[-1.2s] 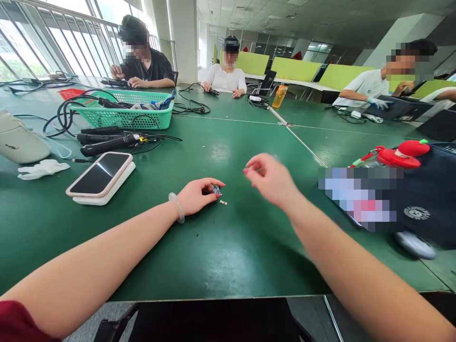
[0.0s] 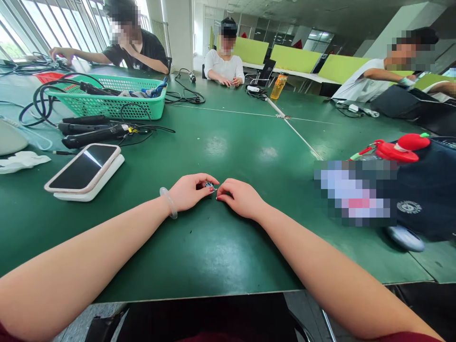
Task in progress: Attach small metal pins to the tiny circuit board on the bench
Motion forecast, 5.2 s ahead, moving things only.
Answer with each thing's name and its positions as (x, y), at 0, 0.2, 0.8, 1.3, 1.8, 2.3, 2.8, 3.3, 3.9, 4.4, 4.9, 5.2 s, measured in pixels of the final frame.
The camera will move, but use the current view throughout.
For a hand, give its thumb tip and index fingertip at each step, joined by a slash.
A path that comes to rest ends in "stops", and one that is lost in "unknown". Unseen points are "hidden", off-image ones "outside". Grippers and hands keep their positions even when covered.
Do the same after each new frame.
left hand: (214, 190)/(217, 186) (213, 189)/(217, 185) (216, 196)/(216, 188) (219, 200)/(215, 192) (217, 198)/(214, 190) (212, 194)/(210, 186) (216, 197)/(213, 189) (217, 196)/(214, 188) (214, 191)/(209, 183) (217, 193)/(210, 185) stops
right hand: (219, 197)/(219, 200) (221, 196)/(220, 198) (223, 192)/(224, 194) (215, 193)/(217, 197) (220, 187)/(222, 190) (218, 187)/(218, 191) (218, 186)/(216, 191) (217, 189)/(218, 188) (216, 190)/(216, 192) (218, 186)/(219, 188) stops

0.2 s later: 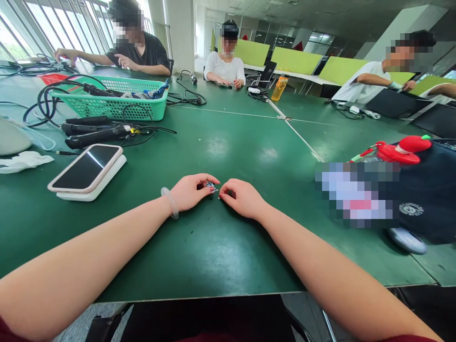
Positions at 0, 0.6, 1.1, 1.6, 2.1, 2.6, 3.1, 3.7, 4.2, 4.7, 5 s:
left hand: (214, 189)/(218, 185) (217, 196)/(217, 188) (220, 200)/(215, 192) (218, 197)/(215, 190) (213, 193)/(211, 186) (217, 196)/(213, 189) (217, 196)/(214, 188) (215, 191)/(210, 183) (218, 193)/(210, 184) stops
right hand: (221, 195)/(221, 198) (223, 192)/(224, 194) (216, 193)/(217, 196) (220, 187)/(223, 190) (219, 187)/(218, 191) (219, 186)/(216, 190) (218, 189)/(219, 188) (217, 190)/(217, 192) (219, 186)/(220, 188) stops

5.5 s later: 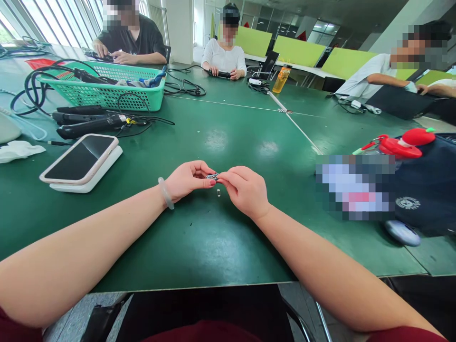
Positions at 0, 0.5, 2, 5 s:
tiny circuit board: (212, 177) (212, 177) (213, 186) (150, 149)
left hand: (219, 185)/(212, 176) (218, 185)/(213, 177) (221, 196)/(215, 186) (157, 151)/(155, 151)
right hand: (221, 178)/(216, 178) (217, 194)/(222, 194) (221, 184)/(219, 188) (231, 178)/(232, 187)

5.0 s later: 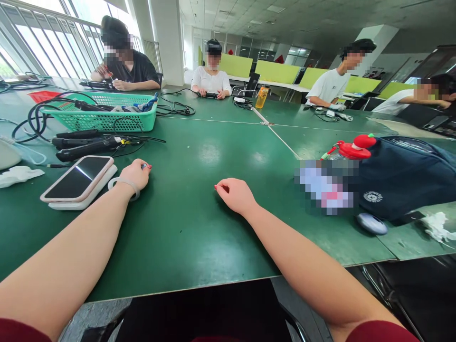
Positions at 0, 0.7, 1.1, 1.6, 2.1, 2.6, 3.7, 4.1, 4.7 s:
tiny circuit board: (144, 166) (183, 183) (194, 190) (194, 189) (198, 188) (201, 190) stops
left hand: (150, 168)/(148, 167) (187, 185)/(188, 188) (199, 192)/(201, 194) (198, 188)/(204, 188) (198, 193)/(204, 185) (202, 196)/(206, 186) (206, 200)/(205, 191) (206, 200)/(203, 192) (204, 197)/(208, 185)
right hand: (216, 186)/(217, 195) (215, 186)/(215, 191) (207, 196)/(206, 186) (208, 197)/(204, 199) (215, 186)/(209, 191) (224, 180)/(222, 178) (205, 191)/(207, 195) (204, 192)/(202, 191) (205, 192)/(205, 197)

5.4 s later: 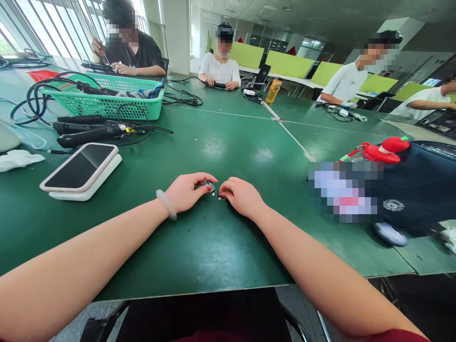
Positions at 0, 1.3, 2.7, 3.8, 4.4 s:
right hand: (222, 192)/(220, 196) (218, 187)/(214, 190) (216, 184)/(213, 188) (219, 178)/(217, 181) (218, 181)/(218, 183)

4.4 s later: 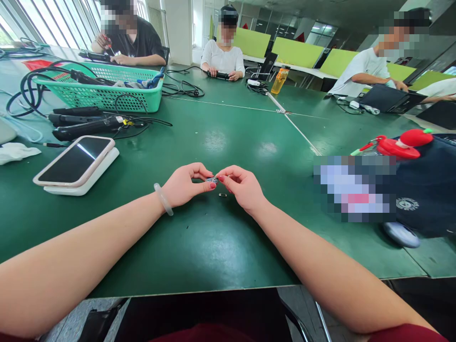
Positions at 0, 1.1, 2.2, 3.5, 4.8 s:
tiny circuit board: (212, 180) (210, 180) (211, 189) (209, 180) hidden
left hand: (218, 186)/(211, 180) (215, 186)/(209, 180) (216, 196)/(213, 188) (218, 188)/(222, 180) unknown
right hand: (218, 177)/(217, 178) (223, 197)/(223, 196) (220, 186)/(218, 189) (210, 189)/(216, 189) (230, 179)/(229, 187)

